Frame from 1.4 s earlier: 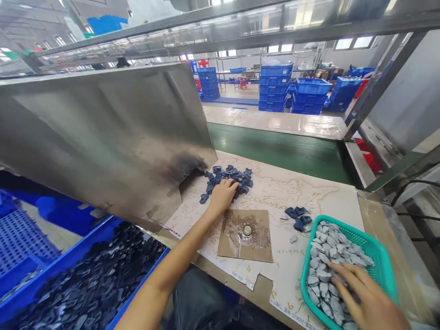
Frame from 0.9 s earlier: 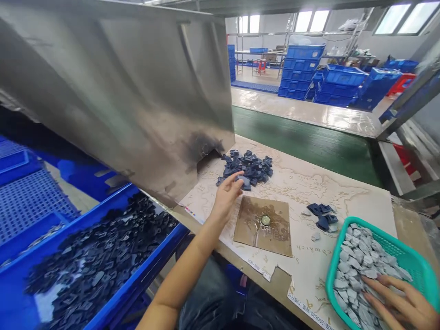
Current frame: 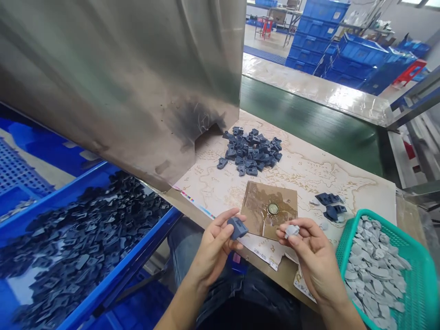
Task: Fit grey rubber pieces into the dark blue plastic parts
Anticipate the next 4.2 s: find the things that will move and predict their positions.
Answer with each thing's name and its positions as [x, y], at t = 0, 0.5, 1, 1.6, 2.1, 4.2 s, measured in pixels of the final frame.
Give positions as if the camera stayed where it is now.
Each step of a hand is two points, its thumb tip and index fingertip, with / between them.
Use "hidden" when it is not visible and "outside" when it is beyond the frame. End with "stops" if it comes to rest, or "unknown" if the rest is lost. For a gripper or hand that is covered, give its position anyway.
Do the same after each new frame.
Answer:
dark blue plastic part: [237, 227] [232, 227] [237, 221] [241, 232] [243, 247] [282, 123]
grey rubber piece: [292, 230] [284, 219] [273, 206] [256, 222] [243, 223] [338, 142]
left hand: [236, 222]/[238, 211] [234, 222]/[236, 216] [232, 217]/[232, 209] [240, 229]/[235, 220] [241, 242]/[233, 234] [257, 170]/[250, 167]
right hand: [289, 232]/[287, 225] [289, 217]/[284, 210] [276, 207]/[274, 209] [263, 227]/[257, 223] [255, 235]/[250, 227] [371, 243]/[384, 240]

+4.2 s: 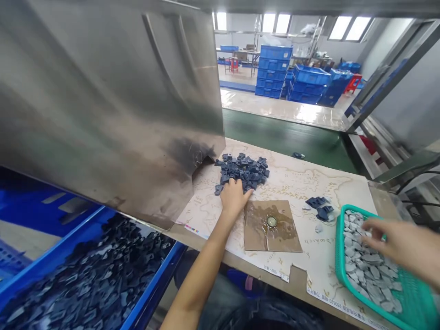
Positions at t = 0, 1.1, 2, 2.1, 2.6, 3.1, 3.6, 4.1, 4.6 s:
dark blue plastic part: hidden [228, 214] [230, 222] [236, 226] [223, 227] [229, 227] [241, 230] [266, 236] [269, 237]
grey rubber piece: hidden hidden [315, 240] [284, 236] [267, 222] [262, 219] [271, 215] [286, 229] [285, 232]
left hand: [249, 188]/[242, 187] [232, 211]/[228, 207] [234, 219]/[228, 214] [241, 228]/[234, 217] [230, 225]/[237, 221] [237, 228]/[232, 220] [251, 232]/[243, 226] [272, 238]/[263, 232] [276, 240]/[268, 233]
right hand: [352, 230]/[360, 226] [354, 242]/[347, 237] [314, 242]/[309, 230] [286, 239]/[285, 228] [274, 225]/[274, 221] [271, 222]/[269, 220] [277, 218]/[273, 217] [288, 233]/[283, 230] [287, 235]/[280, 232]

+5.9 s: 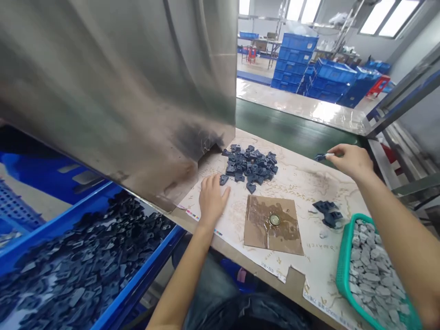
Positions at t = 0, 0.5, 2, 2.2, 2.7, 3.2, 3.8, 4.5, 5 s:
dark blue plastic part: [320, 158] [265, 144] stops
grey rubber piece: [329, 156] [269, 147] stops
dark blue plastic part: [223, 180] [218, 184] [242, 218] [239, 216] [237, 221] [245, 219] [249, 224] [250, 229] [269, 237]
grey rubber piece: hidden hidden [292, 240] [284, 239] [283, 230] [281, 220] [278, 221] [281, 217] [286, 231]
left hand: [225, 186]/[221, 173] [222, 185]/[222, 177] [248, 217]/[248, 212] [246, 217]/[248, 215] [237, 216]/[245, 218] [247, 223]/[251, 216] [249, 226]/[253, 219] [253, 231]/[257, 221] [275, 241]/[276, 229]

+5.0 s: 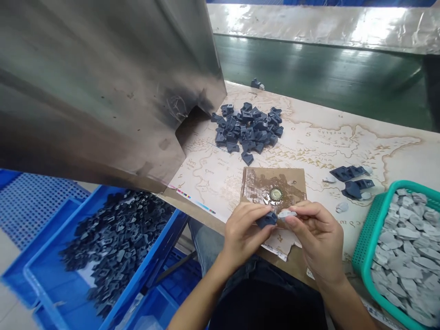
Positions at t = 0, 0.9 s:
dark blue plastic part: [267, 219] [257, 220]
grey rubber piece: [286, 214] [271, 214]
left hand: [274, 224]/[276, 210] [271, 224]/[270, 197]
right hand: [285, 215]/[290, 213] [270, 215]/[274, 215]

